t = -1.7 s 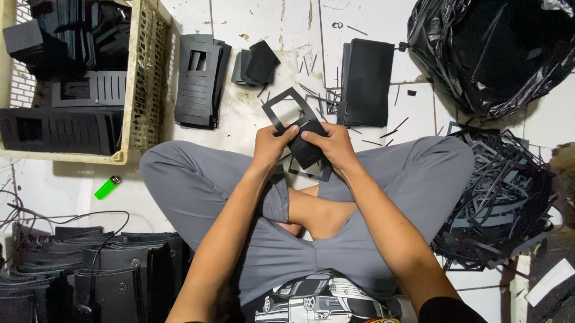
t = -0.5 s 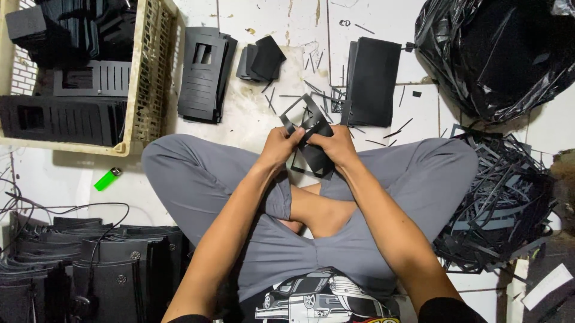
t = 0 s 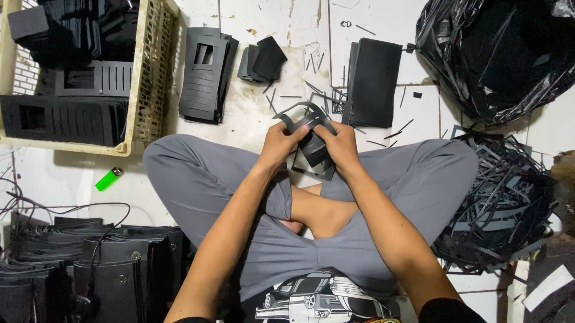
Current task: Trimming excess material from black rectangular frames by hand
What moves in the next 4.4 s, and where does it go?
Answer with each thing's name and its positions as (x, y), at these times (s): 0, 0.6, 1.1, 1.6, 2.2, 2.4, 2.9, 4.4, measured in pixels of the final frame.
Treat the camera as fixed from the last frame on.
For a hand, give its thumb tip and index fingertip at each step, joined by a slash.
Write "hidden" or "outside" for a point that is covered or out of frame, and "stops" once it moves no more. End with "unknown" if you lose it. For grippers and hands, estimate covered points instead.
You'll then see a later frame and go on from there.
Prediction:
right hand: (316, 128)/(315, 135) (306, 139)/(310, 138) (313, 134)/(314, 141) (321, 130)/(319, 130) (313, 130)/(312, 127) (315, 128)/(314, 130) stops

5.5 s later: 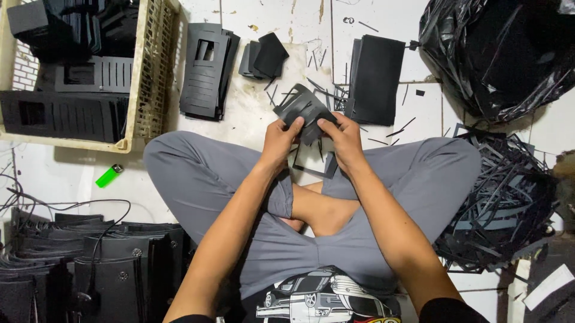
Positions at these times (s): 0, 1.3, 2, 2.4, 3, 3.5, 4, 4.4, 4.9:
left hand: (303, 118)/(304, 126) (312, 125)/(307, 128) (297, 118)/(298, 120) (298, 120)/(295, 122) (294, 116)/(300, 120) (294, 112)/(299, 119) (292, 113)/(301, 117) (295, 116)/(300, 123) (287, 116)/(291, 128)
right hand: (320, 123)/(320, 118) (317, 129)/(316, 129) (312, 125)/(314, 121) (320, 121)/(317, 118) (320, 122)/(317, 120) (321, 122)/(316, 121) (317, 123)/(316, 128) (299, 130)/(308, 112) (360, 108)/(355, 109)

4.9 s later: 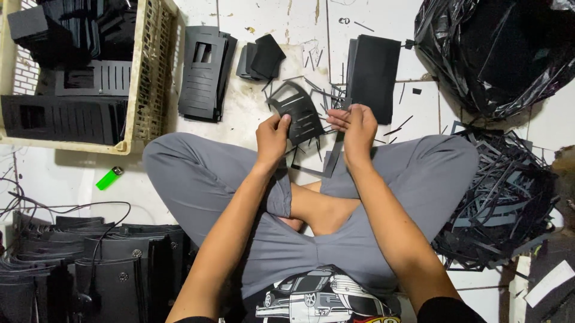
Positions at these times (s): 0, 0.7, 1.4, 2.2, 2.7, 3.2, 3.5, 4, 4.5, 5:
black slotted panel with window: (297, 113) (298, 113) (308, 122) (299, 117) (305, 128) (269, 117) (198, 77) stops
left hand: (284, 116)/(289, 128) (292, 117)/(297, 133) (294, 120)/(299, 121) (283, 113)/(290, 108) (286, 127)/(289, 104) (242, 124)/(244, 91) (159, 95)/(150, 64) (193, 101)/(191, 93) (351, 114)/(350, 98) (353, 107)/(354, 95)
right hand: (358, 107)/(352, 109) (317, 117)/(314, 117) (315, 118)/(312, 113) (365, 103)/(360, 99) (321, 123)/(319, 104) (284, 119)/(289, 88) (225, 85)/(229, 62) (322, 112)/(318, 105) (383, 112)/(388, 107) (380, 100)/(389, 98)

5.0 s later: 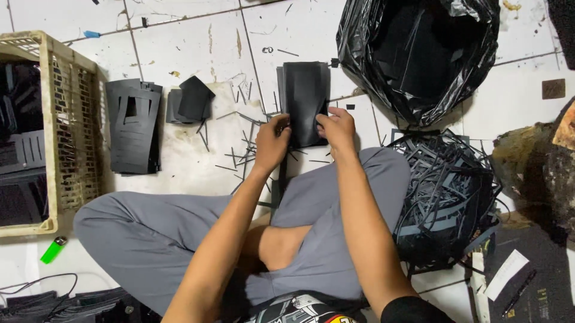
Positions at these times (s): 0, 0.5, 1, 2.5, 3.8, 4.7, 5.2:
black die-cut panel with window: (305, 103) (314, 101) (240, 141) (244, 174) (252, 188) (247, 169) (243, 181)
small black rectangular cutout: hidden hidden hidden (233, 119) (191, 109) stops
left hand: (288, 130)/(288, 117) (259, 134)/(257, 127) (200, 128)/(231, 142) (218, 144)/(228, 143) (253, 171)/(252, 170) (219, 146)/(206, 130) (245, 158)/(243, 156)
right hand: (318, 116)/(329, 111) (327, 110)/(324, 109) (267, 171)/(254, 160) (250, 125)/(248, 133) (254, 157)/(251, 156) (267, 142)/(266, 147) (249, 154)/(250, 163)

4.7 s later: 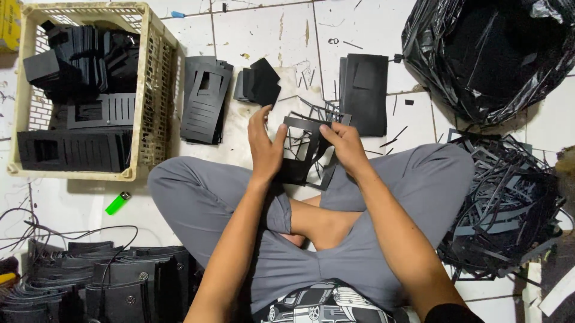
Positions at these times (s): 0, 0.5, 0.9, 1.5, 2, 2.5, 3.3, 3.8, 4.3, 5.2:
black die-cut panel with window: (304, 153) (301, 163) (295, 152) (306, 135) (282, 137) (300, 135) (309, 140) (311, 136) (304, 133) (305, 138)
left hand: (287, 125)/(275, 110) (309, 139)/(305, 138) (277, 116)/(280, 118) (267, 120)/(290, 123) (274, 126)/(274, 130) (295, 132)/(295, 124) (294, 130)/(298, 135) (298, 130)/(299, 132) (307, 138)/(304, 133) (301, 134)/(300, 139)
right hand: (325, 130)/(322, 135) (311, 137)/(310, 146) (320, 121)/(324, 122) (320, 126)/(315, 127) (305, 142)/(310, 146) (325, 121)/(310, 121) (305, 137)/(306, 134) (314, 133)/(315, 131) (309, 136)/(310, 137) (305, 139)/(308, 138)

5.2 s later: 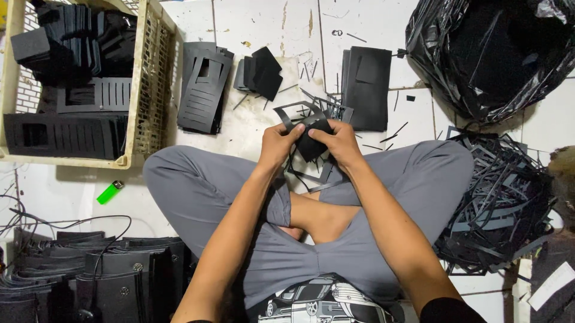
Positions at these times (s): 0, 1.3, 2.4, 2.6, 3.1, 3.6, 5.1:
left hand: (304, 128)/(302, 132) (302, 121)/(303, 124) (303, 123)/(301, 123) (299, 124)/(295, 122) (304, 126)/(302, 126) stops
right hand: (308, 133)/(311, 132) (318, 129)/(316, 132) (306, 134)/(306, 132) (309, 132)/(310, 128) (310, 132)/(313, 131) (315, 133)/(314, 133) (318, 127)/(318, 126)

